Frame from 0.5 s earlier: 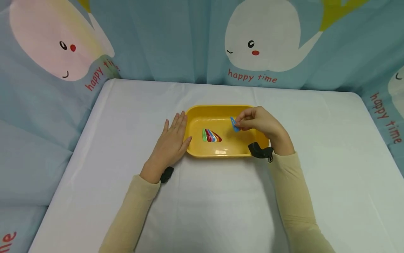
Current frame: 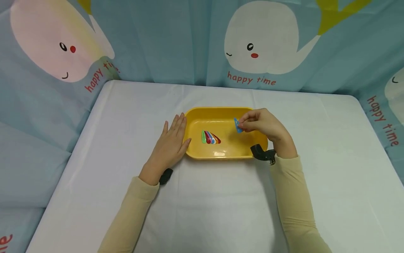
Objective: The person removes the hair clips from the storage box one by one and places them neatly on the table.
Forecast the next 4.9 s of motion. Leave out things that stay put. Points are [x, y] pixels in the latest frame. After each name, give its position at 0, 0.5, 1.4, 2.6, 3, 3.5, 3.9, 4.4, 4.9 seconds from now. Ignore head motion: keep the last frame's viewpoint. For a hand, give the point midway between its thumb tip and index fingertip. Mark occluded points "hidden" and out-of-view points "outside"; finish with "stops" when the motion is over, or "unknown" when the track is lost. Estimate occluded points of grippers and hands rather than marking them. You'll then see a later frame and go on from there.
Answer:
blue hair clip: [238, 126] [246, 125] [258, 123] [269, 123] [274, 123] [276, 125] [276, 127] [276, 131] [275, 132]
right hand: [236, 125] [244, 124] [257, 123] [269, 122] [273, 123] [275, 124] [275, 126] [274, 129] [274, 130]

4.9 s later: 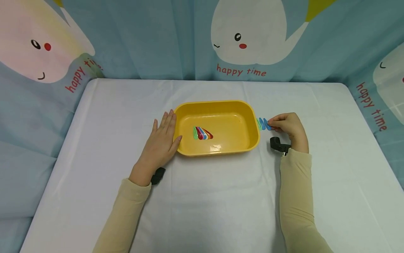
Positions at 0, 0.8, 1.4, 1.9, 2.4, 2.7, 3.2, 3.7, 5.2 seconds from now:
right hand: [266, 123] [266, 123] [267, 123] [269, 123] [268, 121] [268, 119] [265, 114] [260, 114] [219, 116]

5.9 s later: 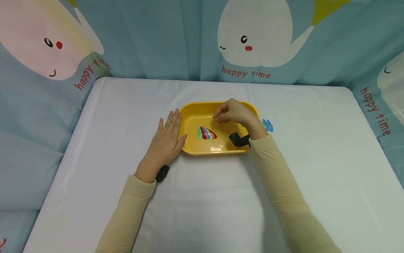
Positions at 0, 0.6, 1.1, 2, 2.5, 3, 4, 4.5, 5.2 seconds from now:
red hair clip: [212, 134] [212, 134] [212, 133] [213, 133] [214, 133] [214, 130] [213, 129] [216, 126] [222, 125]
right hand: [211, 119] [208, 126] [207, 131] [209, 131] [209, 131] [209, 128] [209, 127] [212, 125] [220, 124]

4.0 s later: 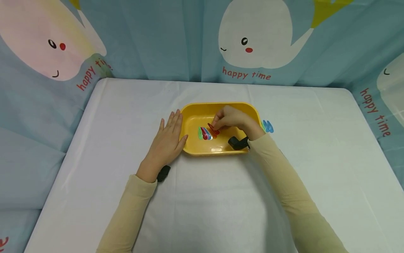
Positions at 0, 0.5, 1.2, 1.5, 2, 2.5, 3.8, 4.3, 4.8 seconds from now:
red hair clip: [214, 129] [216, 127] [223, 126] [228, 125] [234, 124] [241, 124] [261, 122] [271, 120] [275, 121]
right hand: [210, 128] [213, 126] [220, 124] [226, 124] [232, 123] [239, 122] [259, 121] [269, 120] [273, 121]

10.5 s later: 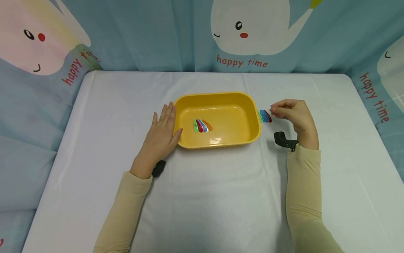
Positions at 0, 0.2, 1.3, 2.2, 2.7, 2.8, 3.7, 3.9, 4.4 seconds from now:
right hand: [268, 108] [268, 106] [250, 108] [223, 106] [210, 107] [208, 108] [202, 117] [202, 119] [204, 123]

